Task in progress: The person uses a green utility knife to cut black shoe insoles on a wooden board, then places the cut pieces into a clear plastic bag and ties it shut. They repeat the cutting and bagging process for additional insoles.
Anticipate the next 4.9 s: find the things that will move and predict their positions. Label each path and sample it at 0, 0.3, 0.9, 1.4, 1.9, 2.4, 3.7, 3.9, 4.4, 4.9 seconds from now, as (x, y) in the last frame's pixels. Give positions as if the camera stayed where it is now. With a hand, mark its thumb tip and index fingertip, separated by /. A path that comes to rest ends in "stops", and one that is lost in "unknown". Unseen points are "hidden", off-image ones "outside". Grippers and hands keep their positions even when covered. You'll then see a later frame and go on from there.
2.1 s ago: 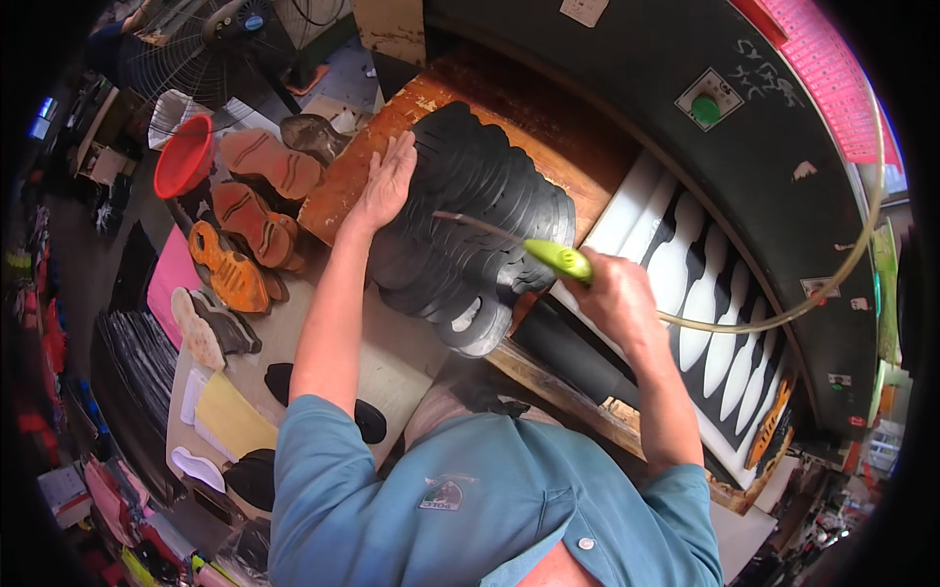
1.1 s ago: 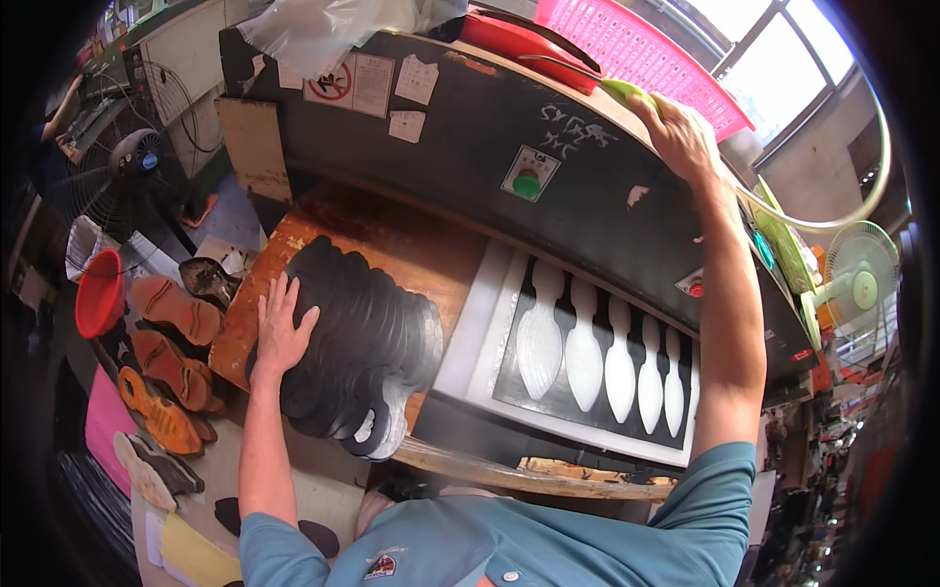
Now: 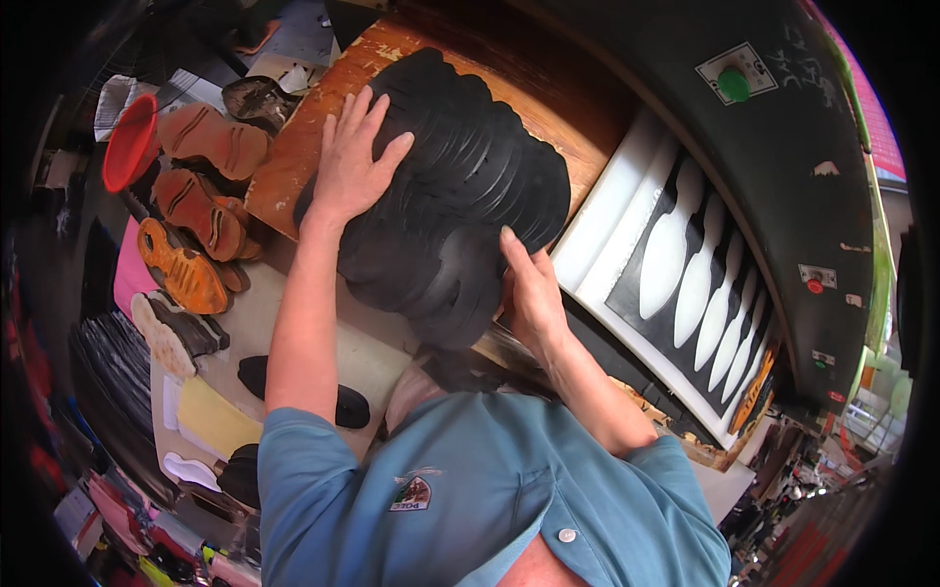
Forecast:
stack of black insoles: (441, 198) (416, 172) (411, 151) (445, 126) (408, 171) (399, 186) (404, 184) (421, 186) (447, 194) (433, 181)
left hand: (406, 139)/(382, 96) (393, 122)/(380, 92) (335, 132)/(363, 93) (412, 208)/(397, 122) (435, 210)/(431, 128) (449, 209)/(443, 127) (359, 231)/(323, 155) (384, 229)/(370, 156) (404, 222)/(391, 134) (410, 212)/(380, 155)
right hand: (502, 237)/(489, 234) (420, 164)/(435, 148) (391, 203)/(390, 152) (562, 161)/(599, 118) (537, 138)/(544, 120) (530, 127)/(494, 111) (495, 206)/(484, 170) (489, 220)/(476, 156) (493, 228)/(531, 120) (454, 212)/(466, 138)

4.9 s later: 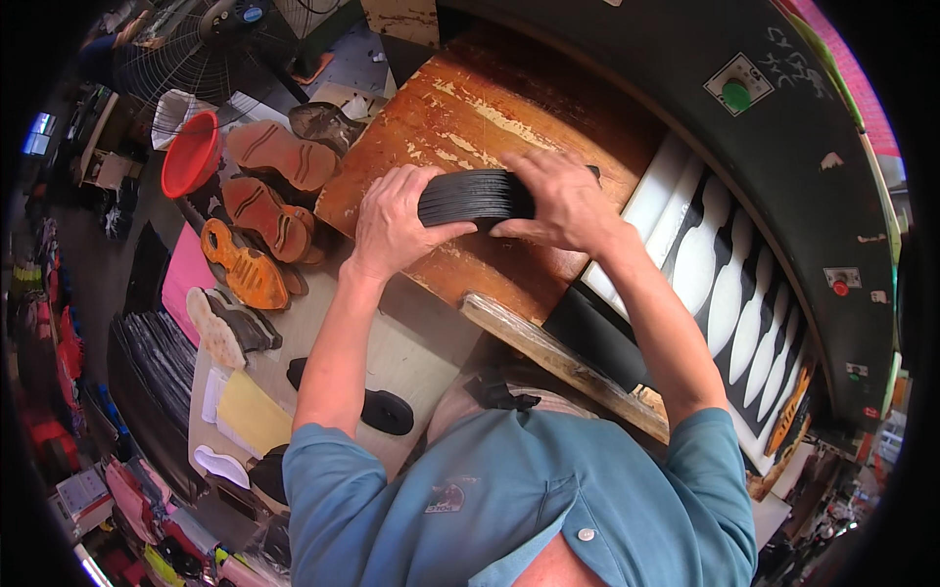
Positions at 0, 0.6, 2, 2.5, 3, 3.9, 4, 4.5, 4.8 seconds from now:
stack of black insoles: (485, 197) (484, 210) (462, 448) (345, 495) (306, 474) (311, 479) (312, 478) (311, 460) (310, 458)
stack of black insoles: (361, 402) (361, 402) (361, 402) (361, 402) (361, 402) (359, 364) (360, 363) (356, 379) (364, 356)
left hand: (464, 224)/(439, 172) (469, 238)/(440, 185) (404, 463)/(400, 440) (288, 517)/(285, 491) (267, 466)/(259, 462) (271, 490)/(261, 483) (273, 480)/(263, 475) (276, 454)/(263, 456) (275, 444)/(259, 454)
right hand: (503, 225)/(513, 160) (501, 239)/(515, 195) (477, 491)/(475, 446) (385, 526)/(380, 474) (314, 514)/(327, 473) (342, 363)/(354, 329) (346, 360)/(364, 336) (345, 371)/(351, 340) (359, 340)/(339, 309)

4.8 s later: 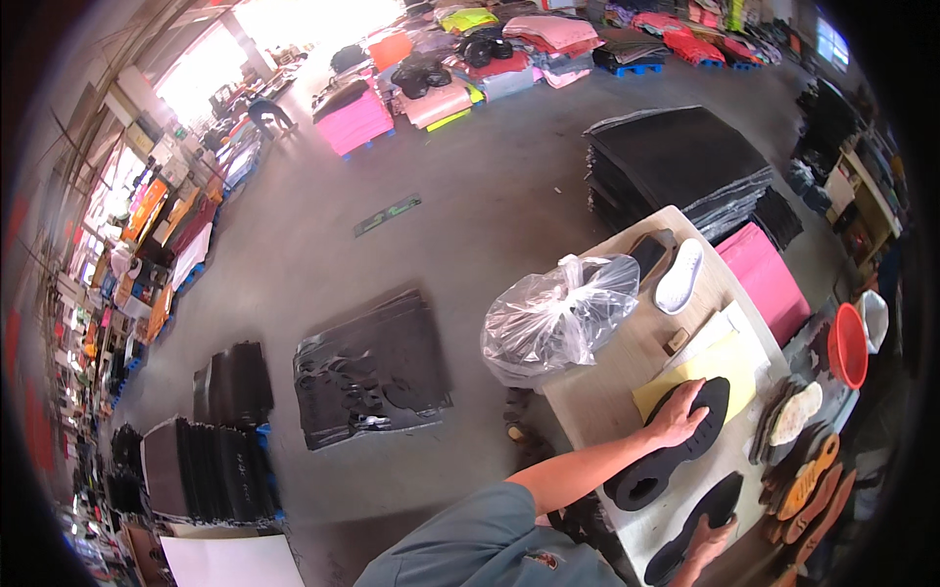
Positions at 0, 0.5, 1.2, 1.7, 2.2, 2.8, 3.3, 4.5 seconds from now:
stack of black insoles: (698, 525) (712, 525) (700, 559) (698, 562) (705, 554) (718, 579) hidden outside
left hand: (701, 410)/(700, 377) (727, 452)/(731, 405) (727, 533)/(725, 541) (723, 543)/(725, 541) (728, 533)/(740, 522) (722, 559)/(723, 559) unknown
right hand: (705, 520)/(733, 516) (730, 519)/(741, 512) (782, 529)/(787, 510) (760, 527)/(766, 514) (768, 536)/(773, 515) (686, 582)/(705, 574) unknown

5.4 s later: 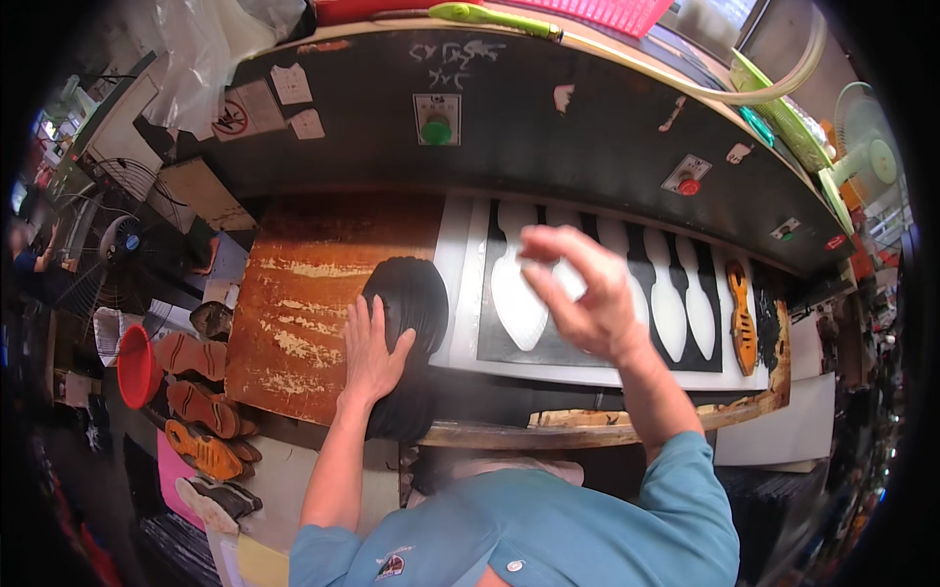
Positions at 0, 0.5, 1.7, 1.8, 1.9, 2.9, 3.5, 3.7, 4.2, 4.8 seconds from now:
green-handled air blow gun: (492, 18) hidden (560, 355) (556, 367) (544, 376) (580, 357) (525, 405) (525, 376) (507, 400) (556, 324)
stack of black insoles: (404, 340) (407, 338) (397, 338) (399, 338) (399, 340) (392, 333) (387, 332) stops
left hand: (409, 334)/(372, 298) (412, 329)/(373, 292) (377, 313)/(361, 282) (376, 313)/(361, 283) (374, 314)/(363, 283) (377, 315)/(357, 281) (356, 309)/(355, 279) (350, 308)/(351, 278) (345, 303)/(344, 275) (342, 302)/(342, 275)
right hand: (529, 277)/(528, 242) (524, 25)/(525, 13) (579, 351)/(589, 343) (576, 359)/(586, 350) (565, 377)/(572, 368) (593, 364)/(604, 357) (552, 402)/(553, 388) (542, 391)/(550, 380) (530, 408)/(533, 393) (560, 337)/(578, 336)

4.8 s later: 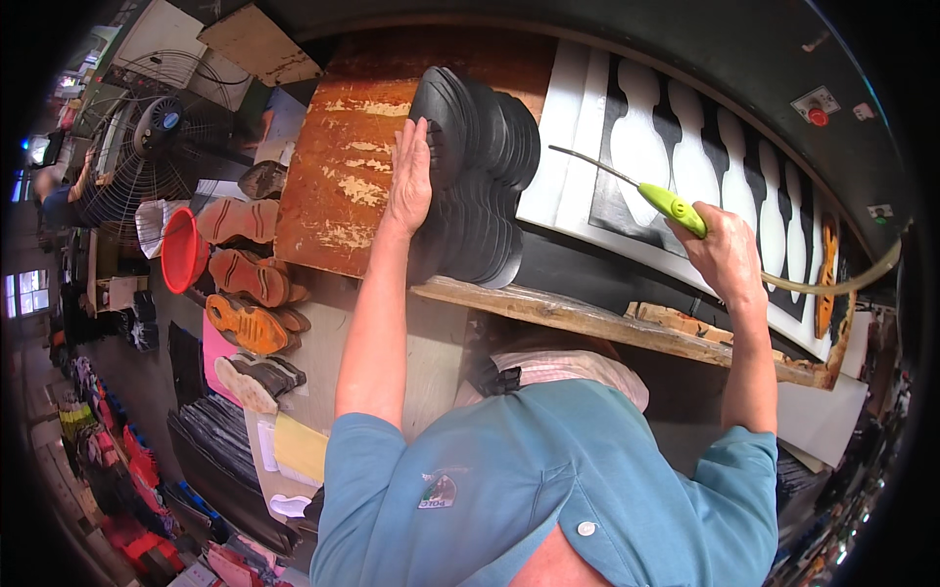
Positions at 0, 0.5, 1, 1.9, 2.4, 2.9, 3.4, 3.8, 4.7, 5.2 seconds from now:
green-handled air blow gun: (673, 208) (646, 270) (633, 250) (767, 117) hidden hidden hidden hidden hidden (414, 52)
stack of black insoles: (473, 176) (473, 180) (471, 181) (475, 175) (478, 175) (469, 176) (457, 173) (413, 155) (417, 216) (414, 218)
left hand: (425, 145)/(425, 118) (424, 143)/(423, 120) (418, 145)/(422, 120) (450, 162)/(425, 130) (448, 156)/(430, 128) (437, 151)/(429, 129) (438, 154)/(430, 130) (416, 151)/(419, 141) (462, 199)/(423, 164) (458, 198)/(425, 178)
right hand: (677, 223)/(696, 227) (657, 290)/(671, 279) (643, 263)/(662, 258) (756, 123)/(780, 125) unknown

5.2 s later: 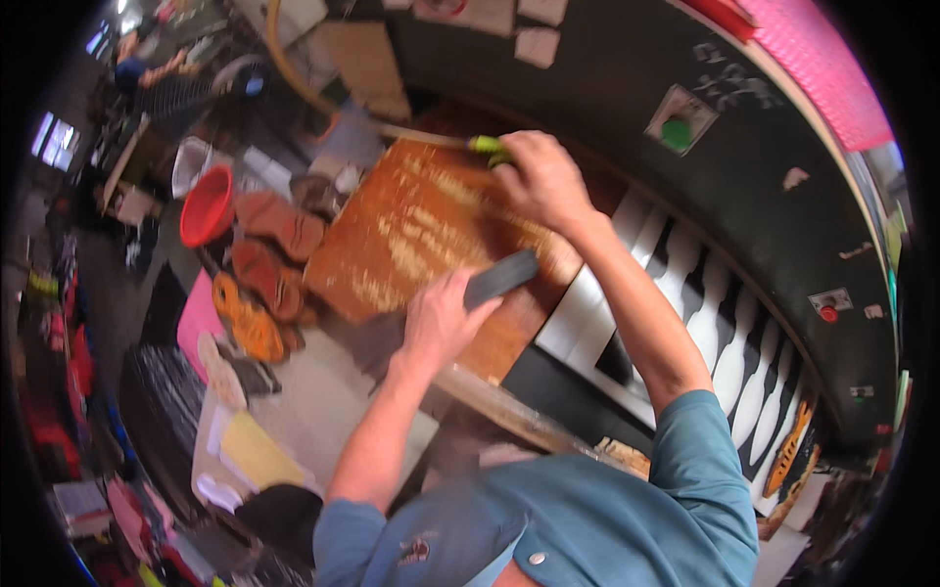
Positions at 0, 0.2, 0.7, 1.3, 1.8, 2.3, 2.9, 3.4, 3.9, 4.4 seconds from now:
green-handled air blow gun: (507, 150) (507, 160) outside hidden hidden hidden hidden hidden hidden hidden
stack of black insoles: (448, 305) (447, 306) (442, 311) (360, 335) (309, 498) (286, 534) (291, 531) (293, 527) (267, 539) (263, 525)
left hand: (493, 303)/(471, 273) (490, 305)/(470, 275) (494, 304)/(475, 275) (315, 340)/(339, 299) (261, 506)/(275, 485) (263, 521)/(254, 521) (312, 558)/(304, 543) (316, 552)/(312, 538) (257, 554)/(247, 534) (286, 474)/(288, 456)
right hand: (505, 175)/(507, 146) (476, 169)/(481, 157) outside (635, 231)/(595, 126) (356, 518)/(362, 498) (305, 555)/(300, 521) (305, 536)/(307, 505) (306, 541)/(308, 510) outside outside

